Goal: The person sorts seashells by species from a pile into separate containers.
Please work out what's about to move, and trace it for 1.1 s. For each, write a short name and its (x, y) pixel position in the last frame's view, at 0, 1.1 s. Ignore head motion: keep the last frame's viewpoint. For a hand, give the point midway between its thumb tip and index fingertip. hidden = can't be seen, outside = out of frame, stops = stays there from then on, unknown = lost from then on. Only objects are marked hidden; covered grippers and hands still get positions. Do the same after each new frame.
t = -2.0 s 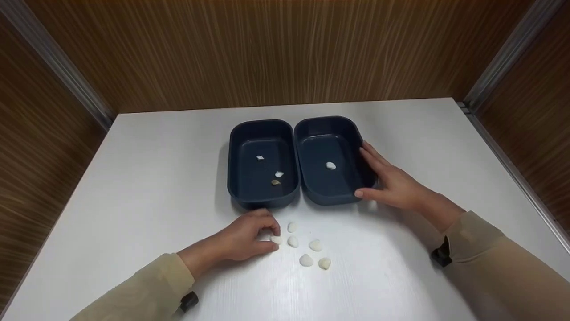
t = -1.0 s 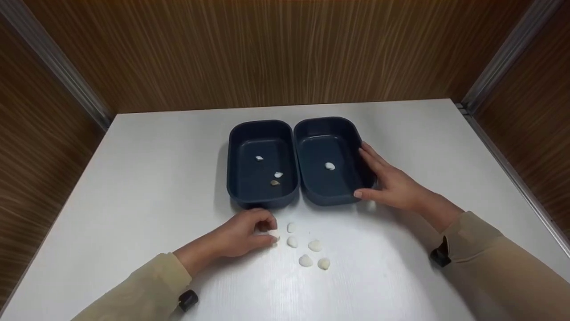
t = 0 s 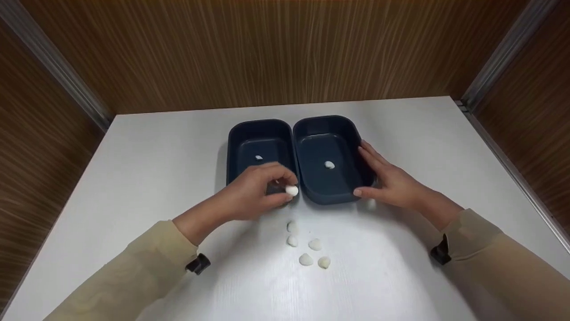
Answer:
white clam shell: (292, 190) (339, 158)
left hand: (297, 191) (344, 155)

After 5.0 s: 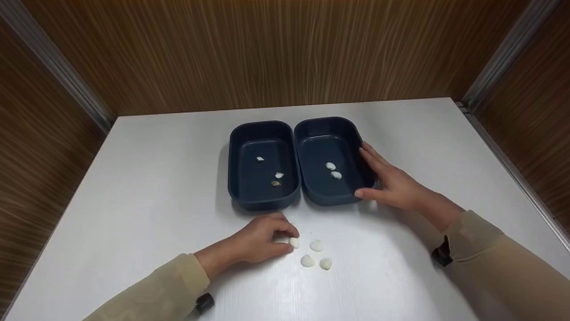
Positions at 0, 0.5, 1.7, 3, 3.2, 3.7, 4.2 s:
white clam shell: (294, 243) (294, 243) (293, 243) (290, 238) (289, 237) (291, 232) (300, 215)
left hand: (298, 241) (298, 241) (296, 241) (293, 237) (293, 236) (295, 231) (305, 214)

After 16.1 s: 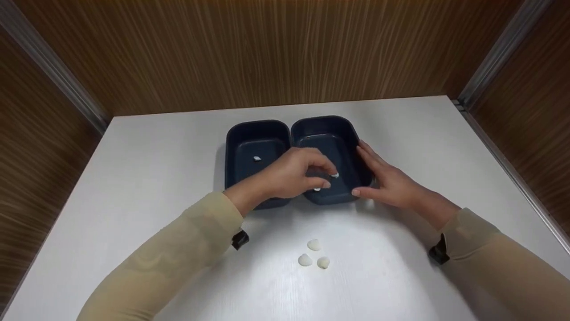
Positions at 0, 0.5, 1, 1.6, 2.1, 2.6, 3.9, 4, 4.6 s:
white clam shell: (305, 259) (305, 259) (305, 259) (305, 259) (306, 260) (306, 260) (304, 253) (304, 253) (301, 244)
left hand: (337, 179) (335, 227) (316, 250) (311, 257) (311, 258) (311, 260) (311, 254) (311, 255) (309, 247)

